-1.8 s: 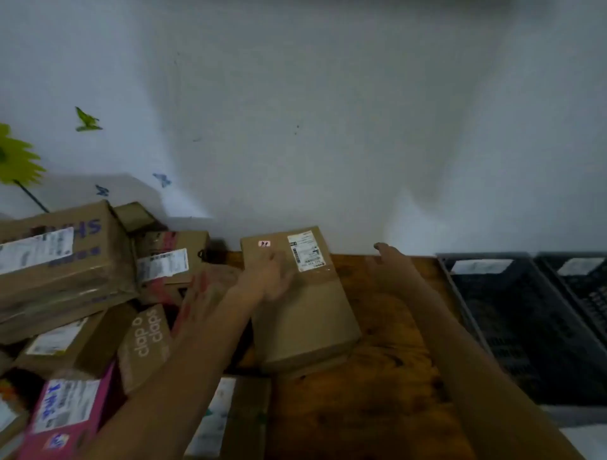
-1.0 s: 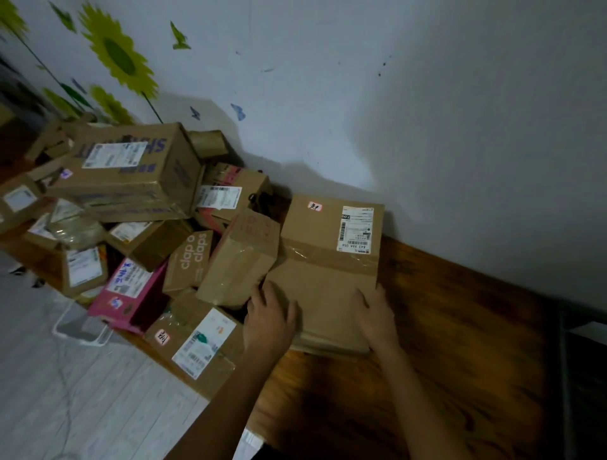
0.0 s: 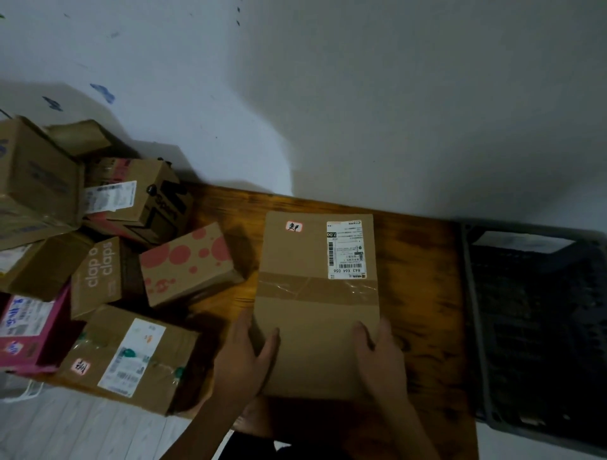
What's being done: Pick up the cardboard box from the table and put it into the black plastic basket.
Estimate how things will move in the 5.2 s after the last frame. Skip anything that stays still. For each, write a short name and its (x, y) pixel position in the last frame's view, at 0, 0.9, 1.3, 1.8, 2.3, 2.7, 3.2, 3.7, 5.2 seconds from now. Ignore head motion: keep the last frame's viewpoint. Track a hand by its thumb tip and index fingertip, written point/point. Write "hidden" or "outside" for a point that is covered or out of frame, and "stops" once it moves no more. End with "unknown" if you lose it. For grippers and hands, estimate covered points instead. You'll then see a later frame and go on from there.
large flat cardboard box with brown tape: (317, 299) (321, 296) (328, 283) (332, 278) (342, 290) (359, 272) (353, 273) (354, 275) (358, 277)
left hand: (275, 328)/(253, 306) (290, 282)/(269, 281) (323, 239)/(313, 219) (276, 329)/(231, 321) (274, 256)/(243, 253) (320, 253)/(315, 251) (305, 269)/(306, 257) (304, 282)/(310, 263) (306, 310)/(302, 270)
right hand: (357, 324)/(368, 315) (361, 280)/(365, 278) (339, 322)/(344, 327) (363, 227)/(370, 206) (401, 272)/(405, 282) (381, 315)/(393, 323) (388, 287)/(402, 298) stops

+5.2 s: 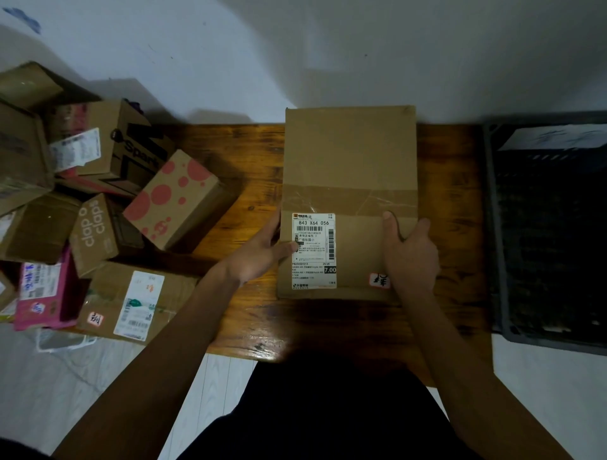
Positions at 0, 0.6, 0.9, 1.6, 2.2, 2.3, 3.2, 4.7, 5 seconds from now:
large flat cardboard box with brown tape: (349, 202) (350, 203) (350, 203) (349, 203) (347, 202) (346, 203) (348, 218) outside outside
left hand: (298, 246)/(291, 204) (297, 271)/(290, 220) (297, 288)/(287, 230) (301, 227)/(290, 232) (367, 282)/(299, 228) (370, 283)/(302, 228) (310, 239)/(308, 238) outside outside/(606, 252)
right hand: (392, 214)/(413, 222) (393, 216)/(411, 226) (392, 216)/(413, 226) (393, 216)/(414, 223) (398, 218)/(406, 223) (398, 218)/(405, 225) (409, 235)/(401, 243) outside outside

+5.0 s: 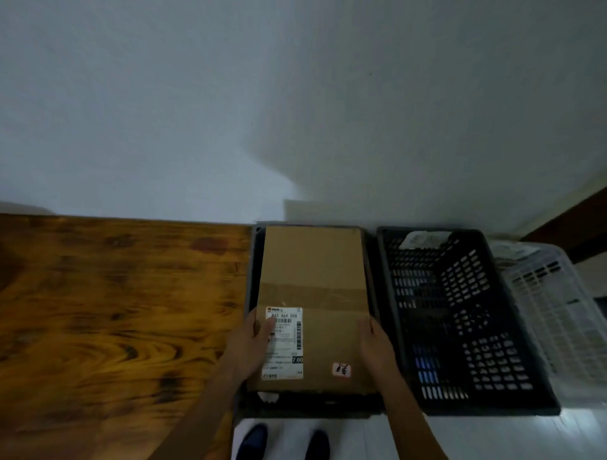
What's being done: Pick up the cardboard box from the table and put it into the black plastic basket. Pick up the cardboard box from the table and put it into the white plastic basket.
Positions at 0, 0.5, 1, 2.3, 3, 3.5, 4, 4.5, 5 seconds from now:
large flat cardboard box with brown tape: (313, 304) (311, 308) (302, 305) (299, 302) (300, 288) stops
left hand: (274, 315)/(272, 318) (312, 347)/(284, 309) (313, 356)/(292, 310) (307, 351)/(303, 311) (290, 305)/(289, 282) (278, 233)/(268, 193) outside unknown
right hand: (364, 314)/(363, 312) (352, 316)/(347, 317) (338, 309)/(335, 311) (311, 337)/(314, 313) (324, 305)/(329, 294) (345, 233)/(356, 210) outside unknown

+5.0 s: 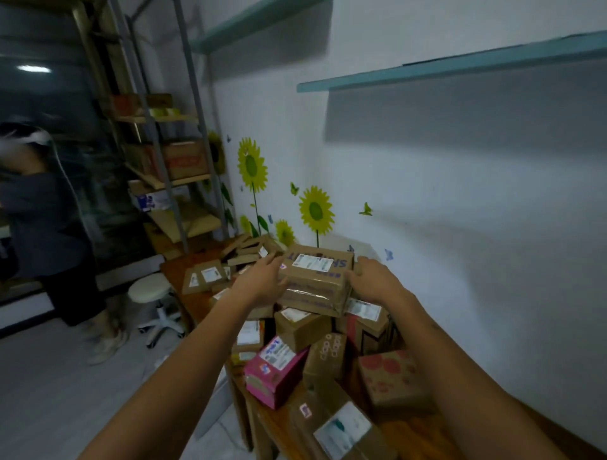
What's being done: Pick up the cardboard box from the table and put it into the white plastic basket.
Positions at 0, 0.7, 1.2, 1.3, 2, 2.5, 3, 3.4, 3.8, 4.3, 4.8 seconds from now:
cardboard box with blue lettering: (316, 279) (317, 281) (327, 283) (335, 291) (354, 392) (347, 390) (341, 365) (339, 349) (322, 340) (338, 382) (335, 389)
left hand: (292, 275)/(284, 252) (291, 256)/(284, 250) (297, 255)/(298, 250) (303, 256)/(305, 251) (327, 312)/(322, 323) (335, 359)/(318, 341) (320, 320)/(318, 307) (298, 304)/(307, 290) (275, 303)/(291, 298) (298, 344)/(307, 334) (284, 357)/(276, 352)
right hand: (346, 268)/(351, 272) (333, 257)/(345, 263) (333, 265)/(345, 271) (340, 275)/(357, 280) (335, 379)/(377, 421) (353, 355)/(367, 367) (354, 346)/(372, 345) (349, 334)/(365, 332) (327, 312)/(344, 318) (340, 356)/(352, 377) (344, 330)/(366, 334)

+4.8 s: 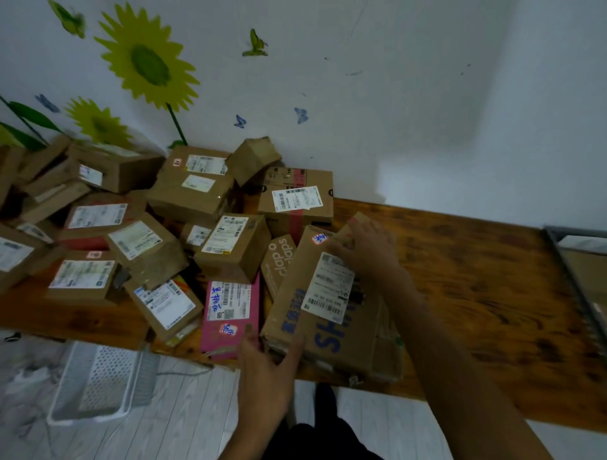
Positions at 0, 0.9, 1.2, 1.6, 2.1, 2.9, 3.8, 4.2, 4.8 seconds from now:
cardboard box with blue lettering: (327, 299) (333, 302) (329, 302) (319, 289) (366, 221) (417, 219) (431, 206) (439, 199) (413, 209)
left hand: (303, 332)/(266, 323) (300, 251)/(285, 243) (313, 292)/(266, 279) (285, 250)/(275, 235) (340, 149)/(306, 134) (382, 149)/(341, 94) (385, 193)/(339, 85) (379, 233)/(330, 64) (382, 224)/(315, 90)
right hand: (328, 243)/(345, 230) (381, 333)/(390, 360) (351, 266)/(365, 261) (353, 278)/(359, 263) (426, 233)/(425, 242) (513, 238)/(501, 230) (563, 244)/(529, 220) (539, 223)/(531, 208) (515, 224)/(504, 193)

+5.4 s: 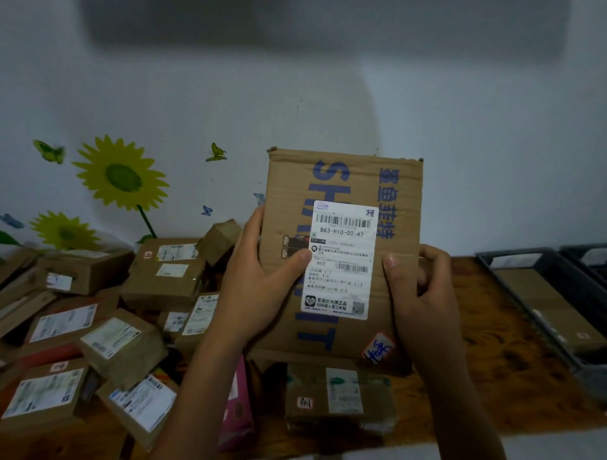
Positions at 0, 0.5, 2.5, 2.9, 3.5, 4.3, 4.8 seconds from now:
cardboard box with blue lettering: (340, 258) (319, 251) outside outside outside outside outside
left hand: (308, 246)/(278, 205) (287, 239)/(267, 205) outside outside outside outside outside
right hand: (388, 259)/(401, 252) (355, 310)/(378, 242) unknown

